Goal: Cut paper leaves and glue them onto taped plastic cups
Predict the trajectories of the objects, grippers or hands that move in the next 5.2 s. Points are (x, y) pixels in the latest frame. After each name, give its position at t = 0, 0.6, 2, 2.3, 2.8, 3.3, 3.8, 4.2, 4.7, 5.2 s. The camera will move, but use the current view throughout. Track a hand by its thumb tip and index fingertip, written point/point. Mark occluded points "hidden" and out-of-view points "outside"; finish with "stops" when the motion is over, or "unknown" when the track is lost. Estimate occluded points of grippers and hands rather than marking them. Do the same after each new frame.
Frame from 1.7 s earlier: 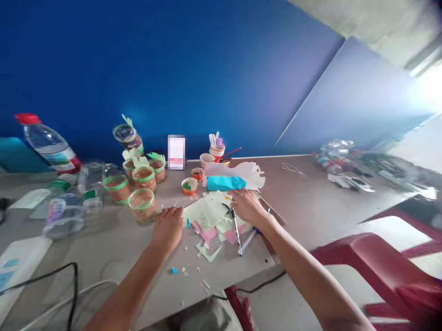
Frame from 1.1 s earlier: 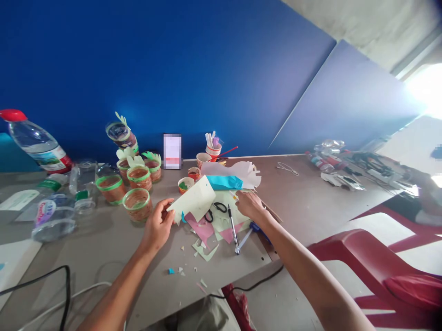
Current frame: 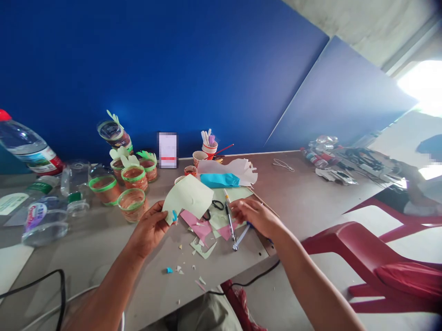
large pale green paper sheet: (189, 197) (194, 197) (179, 200) (175, 198) (172, 199) stops
black-handled scissors: (212, 208) (212, 208) (205, 208) (203, 202) (205, 210) stops
narrow blue paper scrap: (175, 215) (179, 226) (183, 224) (181, 221) (181, 248) (185, 270) (185, 259) (192, 264) stops
left hand: (169, 210)/(169, 204) (171, 214)/(177, 208) (174, 210)/(178, 205) (173, 209)/(179, 204) (167, 205)/(173, 200) (167, 204)/(172, 196) (167, 205)/(174, 198) (169, 206)/(177, 201) stops
right hand: (237, 202)/(229, 207) (194, 206)/(197, 214) (206, 217)/(210, 210) (202, 210)/(203, 216) (183, 249)/(198, 260) (180, 257)/(190, 267) (182, 246)/(188, 261) (186, 251)/(176, 251) (213, 211)/(212, 200) (209, 214)/(212, 211)

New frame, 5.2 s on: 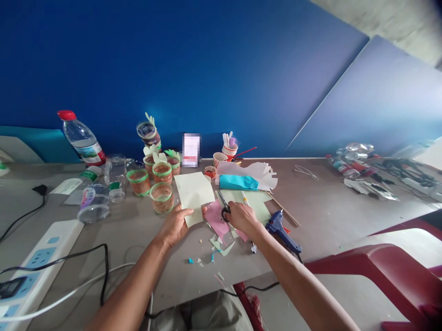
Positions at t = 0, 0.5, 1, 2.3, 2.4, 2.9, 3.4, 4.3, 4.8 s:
large pale green paper sheet: (194, 193) (196, 191) (197, 195) (215, 191) (213, 191) (203, 183) (206, 186) (214, 191) (215, 191)
black-handled scissors: (225, 207) (242, 223) (229, 192) (230, 192) (230, 190) (229, 201) (218, 233) (209, 223) (209, 222)
left hand: (196, 209)/(199, 196) (198, 206)/(199, 198) (196, 206)/(197, 201) (198, 201)/(202, 205) (202, 205)/(201, 206) (189, 199)/(190, 198) (189, 198)/(189, 200) (195, 201)/(194, 203) (196, 201)/(194, 206)
right hand: (227, 212)/(230, 211) (245, 232)/(230, 220) (228, 201)/(227, 190) (218, 197)/(222, 191) (219, 196)/(222, 189) (234, 216)/(217, 207) (215, 243)/(210, 238) (206, 232)/(205, 232) (208, 230)/(206, 232)

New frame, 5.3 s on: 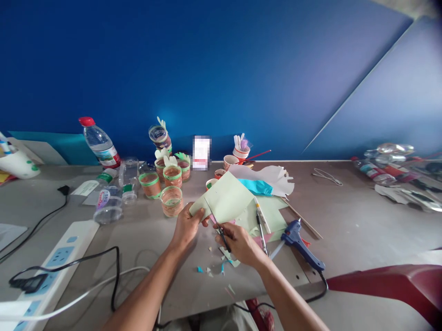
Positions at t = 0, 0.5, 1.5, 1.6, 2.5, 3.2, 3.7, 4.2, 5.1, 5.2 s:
large pale green paper sheet: (227, 198) (229, 202) (238, 202) stops
black-handled scissors: (220, 230) (221, 227) (224, 196) (221, 199) (223, 203) (224, 203) (225, 200) (213, 217) (208, 220) (208, 220)
small pale green paper piece: hidden hidden (209, 214) (210, 215) (205, 203) (204, 205) (209, 211) (197, 201) stops
left hand: (206, 207)/(204, 212) (210, 210)/(208, 214) (211, 212)/(211, 214) (212, 214)/(212, 217) (210, 210)/(209, 208) (210, 208)/(207, 213) (212, 213)/(211, 212) (203, 204)/(200, 206) stops
right hand: (219, 238)/(220, 241) (218, 234)/(220, 238) (216, 202)/(217, 193) (212, 205)/(214, 195) (216, 205)/(219, 197) (214, 209)/(218, 197) (215, 206)/(219, 197) (206, 220)/(207, 215) (206, 225)/(203, 220) (206, 225)/(203, 220)

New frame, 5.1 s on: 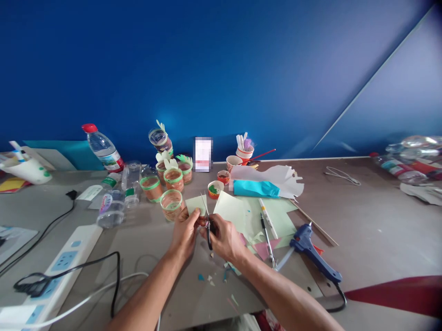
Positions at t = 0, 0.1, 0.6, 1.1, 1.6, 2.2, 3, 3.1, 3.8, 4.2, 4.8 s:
black-handled scissors: (209, 224) (209, 225) (208, 223) (208, 221) (209, 221) (215, 223) (231, 233) (232, 235) (233, 239) (232, 241) (234, 245)
small pale green paper piece: (196, 205) (196, 205) (195, 205) (195, 204) (195, 204) (195, 204) (201, 206) (202, 206) (207, 208) (209, 209) (212, 212)
left hand: (203, 209)/(199, 212) (202, 208)/(199, 212) (203, 208)/(199, 213) (202, 208)/(198, 213) (202, 208)/(198, 213) (197, 205)/(194, 206) (205, 213)/(195, 201) (205, 212)/(196, 202) (208, 213)/(205, 217) (209, 213)/(206, 216) (211, 215)/(208, 217)
right hand: (207, 230)/(204, 225) (207, 230)/(204, 224) (207, 229)/(205, 227) (206, 228)/(205, 226) (205, 227)/(204, 223) (211, 227)/(212, 229) (224, 237)/(230, 239) (226, 240)/(231, 241) (229, 248)/(231, 248) (230, 251)/(236, 253) (229, 255)/(233, 257)

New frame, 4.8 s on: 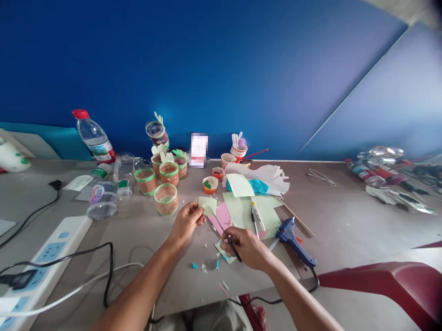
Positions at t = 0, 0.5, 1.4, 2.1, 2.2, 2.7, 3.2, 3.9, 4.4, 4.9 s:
small pale green paper piece: (208, 205) (209, 207) (213, 209) (214, 211) (214, 211) (214, 212) (214, 214) (213, 217) (212, 216) (209, 212)
left hand: (206, 208)/(204, 210) (203, 205)/(203, 206) (206, 208)/(205, 211) (213, 213)/(208, 217) (213, 214)/(209, 219) (212, 213)/(211, 218) (211, 211)/(207, 217) (215, 216)/(213, 223) (215, 215)/(213, 223) (209, 210)/(209, 214)
right hand: (223, 244)/(225, 247) (223, 249)/(225, 250) (221, 248)/(222, 250) (218, 243)/(217, 241) (217, 243)/(217, 240) (215, 243)/(216, 240) (214, 246)/(216, 242) (217, 244)/(214, 241) (214, 243)/(213, 240) (213, 244)/(217, 243)

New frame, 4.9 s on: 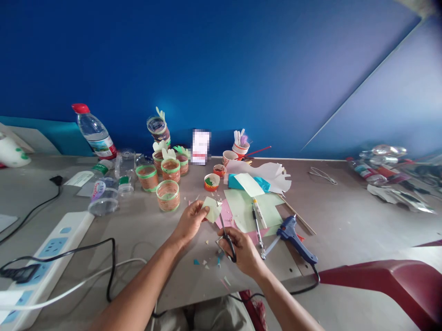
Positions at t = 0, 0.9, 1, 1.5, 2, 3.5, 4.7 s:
left hand: (211, 206)/(211, 211) (207, 204)/(203, 205) (207, 204)/(204, 205) (209, 207)/(206, 207) (213, 208)/(208, 209) (211, 207)/(209, 212) (210, 207)/(207, 215)
right hand: (216, 240)/(219, 240) (222, 248)/(222, 247) (222, 248)/(222, 246) (223, 248)/(224, 247) (224, 247)/(225, 245) (227, 248)/(229, 248) (224, 247)/(225, 246)

